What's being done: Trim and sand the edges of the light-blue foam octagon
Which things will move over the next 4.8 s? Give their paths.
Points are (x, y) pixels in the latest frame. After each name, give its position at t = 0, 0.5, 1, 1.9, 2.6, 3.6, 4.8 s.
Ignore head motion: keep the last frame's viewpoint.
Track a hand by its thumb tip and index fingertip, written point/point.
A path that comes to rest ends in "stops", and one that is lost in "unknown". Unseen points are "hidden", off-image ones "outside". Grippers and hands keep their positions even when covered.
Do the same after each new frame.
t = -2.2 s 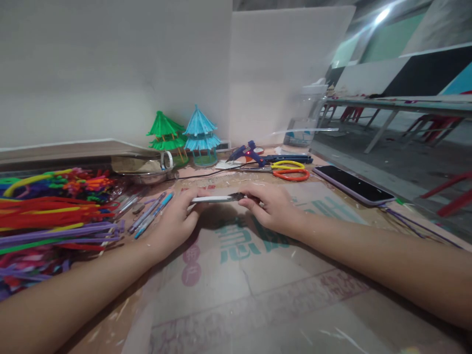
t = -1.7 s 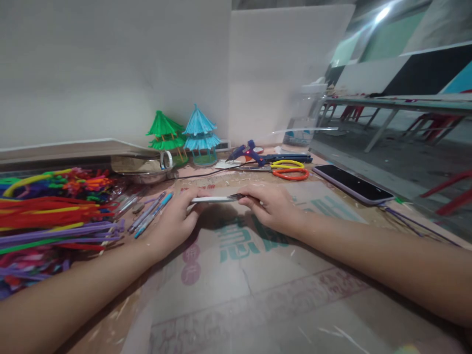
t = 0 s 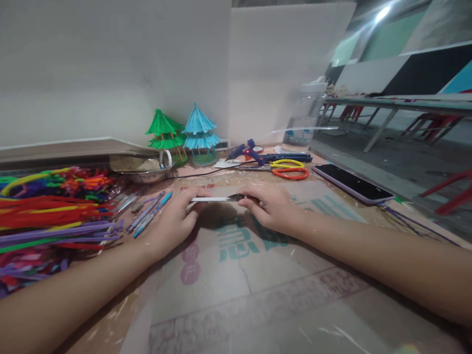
small metal snips: (237, 198) (245, 196) (244, 201) (236, 205) (235, 204) (235, 205) (232, 207)
left hand: (205, 202)/(211, 200) (205, 205)/(210, 196) (203, 210)/(220, 199) (195, 211)/(221, 200) (197, 210)/(221, 200) (199, 210)/(221, 202) (201, 210)/(223, 202)
right hand: (239, 200)/(237, 203) (242, 201)/(234, 195) (240, 211)/(233, 198) (239, 209)/(228, 198) (239, 208)/(228, 198) (238, 207)/(227, 199) (237, 211)/(225, 202)

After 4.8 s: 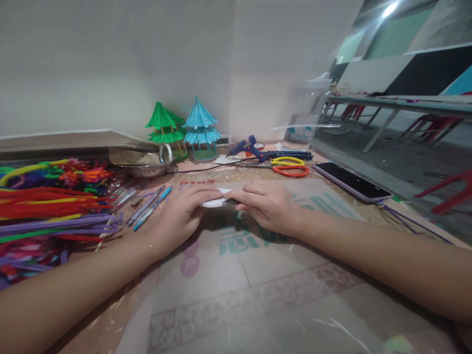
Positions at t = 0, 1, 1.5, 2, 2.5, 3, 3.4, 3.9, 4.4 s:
small metal snips: (232, 202) (246, 186) (236, 195) (236, 197) (236, 197) (235, 196) (237, 193) (234, 199) (244, 186)
left hand: (201, 205)/(223, 197) (205, 197)/(209, 192) (196, 200)/(219, 191) (196, 203)/(218, 191) (198, 201)/(218, 191) (198, 201)/(219, 192) (198, 200)/(218, 190) (201, 203)/(219, 193) (216, 194)/(210, 184)
right hand: (237, 206)/(225, 197) (238, 191)/(237, 189) (238, 201)/(229, 191) (237, 203)/(228, 192) (237, 201)/(229, 191) (238, 200)/(228, 191) (238, 198)/(230, 188) (237, 202)/(226, 195) (234, 190)/(237, 198)

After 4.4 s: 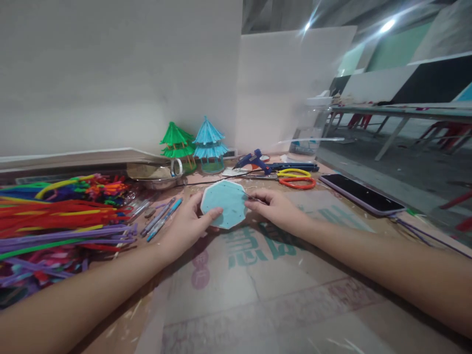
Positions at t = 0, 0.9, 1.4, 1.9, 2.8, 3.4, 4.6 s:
light-blue foam octagon: (223, 204) (227, 205) (231, 202) (230, 212) (236, 201) (258, 199) (264, 193)
small metal snips: (253, 199) (253, 190) (262, 186) (256, 192) hidden hidden hidden
yellow sandpaper sheet: (146, 171) (146, 171) (146, 171) (146, 171) (146, 171) (154, 173) (237, 232)
left hand: (226, 206)/(219, 196) (219, 201)/(217, 203) (207, 190)/(206, 188) (224, 205)/(219, 193) unknown
right hand: (243, 202)/(246, 209) (245, 196)/(254, 205) (250, 190)/(262, 200) (247, 196)/(251, 204) (237, 201)/(237, 201) (251, 180)/(251, 183) (259, 190)/(251, 172)

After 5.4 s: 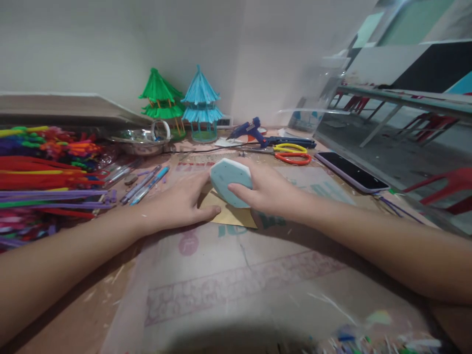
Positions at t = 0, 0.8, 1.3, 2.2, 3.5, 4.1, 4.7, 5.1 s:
light-blue foam octagon: (232, 183) (237, 187) (226, 184) (238, 184) (232, 165) (243, 174) (241, 181) (234, 181)
left hand: (219, 208)/(225, 176) (218, 206)/(225, 174) (215, 204)/(223, 179) (217, 205)/(223, 167) (211, 183)/(209, 164) (213, 190)/(217, 174) (219, 200)/(220, 187) (218, 196)/(219, 185)
right hand: (232, 184)/(222, 171) (233, 190)/(223, 176) (228, 189)/(219, 180) (238, 183)/(238, 187) (242, 160)/(240, 187) (243, 172)/(233, 157) (240, 183)/(228, 153) (235, 186)/(222, 158)

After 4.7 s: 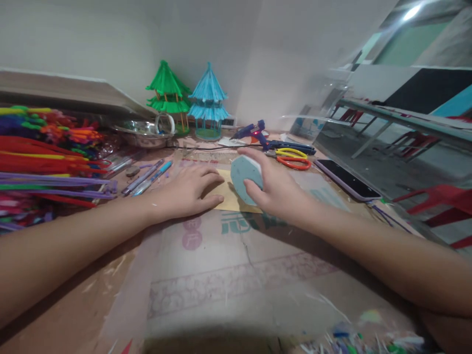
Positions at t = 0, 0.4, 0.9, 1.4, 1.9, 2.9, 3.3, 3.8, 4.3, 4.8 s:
light-blue foam octagon: (246, 180) (239, 180) (243, 182) (249, 183) (249, 158) (245, 152) (243, 145) (240, 145) (247, 134) (243, 165)
left hand: (223, 197)/(223, 185) (222, 194)/(222, 183) (222, 195)/(221, 185) (223, 196)/(220, 184) (222, 191)/(219, 176) (229, 174)/(227, 177) (214, 150)/(223, 156) (219, 159)/(212, 167) (215, 168)/(214, 181) (220, 195)/(228, 193)
right hand: (246, 183)/(235, 152) (240, 185)/(229, 156) (240, 184)/(230, 155) (244, 184)/(234, 155) (249, 150)/(243, 136) (253, 152)/(247, 160) (252, 152)/(248, 178) (250, 153)/(244, 183) (258, 139)/(255, 161) (245, 172)/(241, 159)

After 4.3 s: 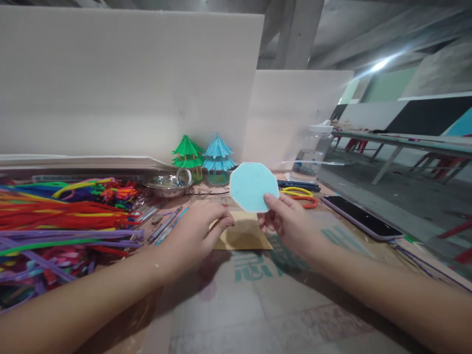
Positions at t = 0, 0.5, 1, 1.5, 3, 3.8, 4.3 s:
light-blue foam octagon: (254, 188) (254, 209) (254, 215) (254, 220) (249, 200) (241, 200) (261, 202)
left hand: (230, 217)/(230, 227) (236, 238)/(243, 235) (237, 239)/(243, 237) (237, 239)/(243, 238) (224, 203)/(225, 199) (226, 201)/(219, 209) (234, 232)/(234, 219)
right hand: (262, 194)/(263, 208) (257, 215)/(252, 203) (257, 227)/(247, 193) (255, 228)/(244, 196) (256, 207)/(253, 212) (252, 204)/(248, 209) (262, 201)/(257, 178)

